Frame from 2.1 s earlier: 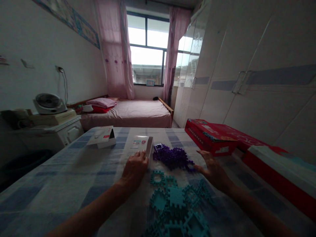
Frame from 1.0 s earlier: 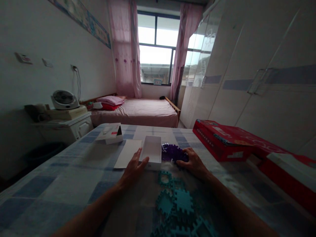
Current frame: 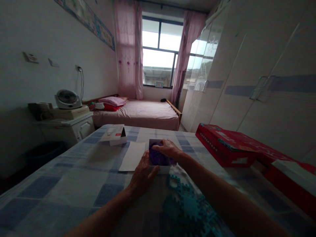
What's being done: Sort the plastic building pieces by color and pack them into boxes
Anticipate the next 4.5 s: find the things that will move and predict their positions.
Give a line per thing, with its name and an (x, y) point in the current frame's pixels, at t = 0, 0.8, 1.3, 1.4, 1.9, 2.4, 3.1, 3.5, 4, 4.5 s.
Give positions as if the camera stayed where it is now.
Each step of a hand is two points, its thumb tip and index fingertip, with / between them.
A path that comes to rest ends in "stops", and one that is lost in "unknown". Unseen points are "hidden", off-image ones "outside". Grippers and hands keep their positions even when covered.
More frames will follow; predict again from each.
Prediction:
left hand: (156, 166)/(150, 151) (155, 163)/(157, 155) (152, 161)/(155, 156) (154, 163)/(157, 159) (157, 167)/(161, 157) (152, 160)/(155, 157) (156, 164)/(160, 161) (155, 165)/(158, 162) (154, 163)/(155, 156) (152, 161)/(154, 155)
right hand: (154, 147)/(158, 147) (161, 158)/(157, 151) (162, 149)/(160, 146) (160, 150)/(159, 148) (160, 154)/(157, 153) (163, 151)/(158, 145) (162, 150)/(155, 144) (161, 151)/(153, 144) (200, 176)/(198, 166) (202, 175)/(203, 173)

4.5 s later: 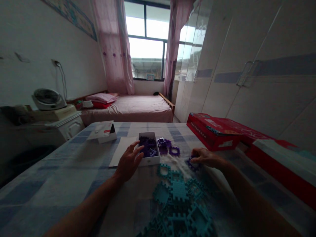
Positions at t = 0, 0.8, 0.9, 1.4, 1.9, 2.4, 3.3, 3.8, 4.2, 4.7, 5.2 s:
purple frame piece: (194, 164) (175, 156) (174, 154) (157, 143) hidden hidden hidden hidden hidden hidden hidden
purple ring piece: (174, 151) (174, 151) (174, 151) (173, 149) (171, 148) (169, 146) (170, 149) (172, 148) (168, 137) hidden hidden
purple window piece: (162, 142) (162, 142) (162, 142) (165, 142) (167, 143) (169, 144) hidden hidden (178, 155) (178, 155) (168, 146)
left hand: (142, 153)/(144, 147) (139, 150)/(142, 146) (138, 150)/(141, 145) (138, 149)/(141, 143) (142, 154)/(145, 146) (142, 153)/(145, 146) (144, 154)/(147, 147) (145, 157)/(151, 151) (141, 151)/(144, 144) (142, 152)/(146, 146) (142, 152)/(147, 145)
right hand: (191, 161)/(192, 159) (175, 153)/(179, 152) (176, 150)/(178, 151) (155, 138)/(157, 137) (159, 147)/(158, 139) (168, 146)/(168, 141) (168, 155)/(168, 143) (170, 153)/(170, 147) (164, 139)/(166, 135) (163, 142)/(164, 136) (167, 150)/(166, 142)

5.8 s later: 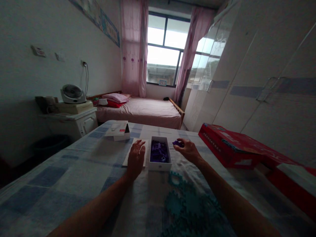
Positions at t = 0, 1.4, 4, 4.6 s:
long white box: (159, 154) (159, 154) (289, 219) (314, 223)
long white printed lid: (133, 153) (136, 151) outside outside
left hand: (143, 147)/(146, 143) (142, 161)/(141, 151) unknown
right hand: (174, 146)/(176, 140) (210, 166)/(205, 160) outside/(312, 233) outside/(314, 228)

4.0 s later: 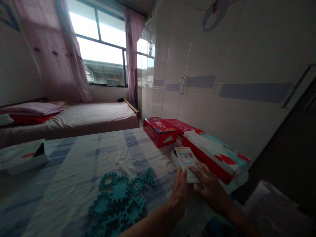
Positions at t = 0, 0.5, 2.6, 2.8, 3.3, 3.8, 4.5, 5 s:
long white box: (182, 165) (188, 160) stops
small white box: (27, 160) (27, 160) (37, 159) (72, 158) (106, 164) (103, 162) (115, 155) (121, 151)
white lid with charger picture and red label: (19, 154) (19, 154) (25, 155) (62, 157) (92, 161) (73, 168) stops
teal lattice piece: (147, 178) (147, 178) (147, 178) (147, 178) (150, 174) (146, 174) (149, 165) (140, 157)
teal open square piece: (136, 186) (136, 186) (136, 186) (136, 186) (141, 181) (137, 178) (132, 174) (131, 162)
right hand: (194, 183)/(190, 166) (194, 174)/(191, 163) unknown

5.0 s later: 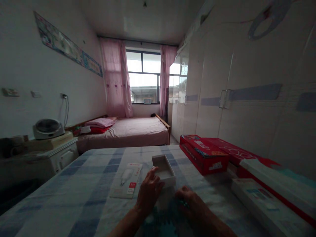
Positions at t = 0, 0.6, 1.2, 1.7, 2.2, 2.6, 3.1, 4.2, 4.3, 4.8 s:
small white box: (163, 171) (182, 187) (182, 184) stops
teal lattice piece: (186, 185) (175, 170) (181, 185) (181, 185) (181, 185) (181, 185) hidden hidden hidden hidden
teal open square piece: (177, 188) (175, 171) (181, 188) (181, 188) (181, 188) (181, 188) hidden hidden hidden hidden
teal recessed square piece: outside outside outside outside outside outside (179, 184) stops
left hand: (159, 183)/(160, 186) (176, 197)/(176, 193) (162, 195)/(164, 190) (173, 227)/(175, 216) (149, 187)/(150, 187) (148, 187)/(150, 189) (148, 187)/(149, 190) stops
right hand: (183, 210)/(176, 205) (178, 170)/(177, 164) outside outside/(196, 227) outside outside (179, 184)/(183, 169) outside/(182, 228) outside/(189, 222) outside

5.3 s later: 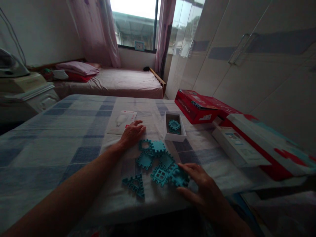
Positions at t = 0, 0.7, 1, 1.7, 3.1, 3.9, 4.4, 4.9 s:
teal square frame piece: (179, 176) (194, 145) (175, 126) (174, 127) hidden hidden hidden hidden
teal solid square piece: (179, 177) (194, 145) (175, 128) (174, 128) hidden hidden hidden hidden
teal window piece: (160, 175) (160, 175) (160, 175) (170, 166) (172, 125) stops
teal recessed square piece: (167, 161) (167, 161) (167, 161) (169, 158) (172, 126) stops
teal flat square piece: (158, 146) (158, 146) (158, 146) (158, 146) (158, 146) (159, 144) (171, 152) (172, 152)
right hand: (182, 185)/(178, 166) (194, 150)/(193, 139) (175, 130)/(179, 122) (171, 171)/(170, 150) (178, 127)/(172, 125) (161, 145)/(155, 136) (169, 157)/(165, 149) (177, 160)/(174, 145)

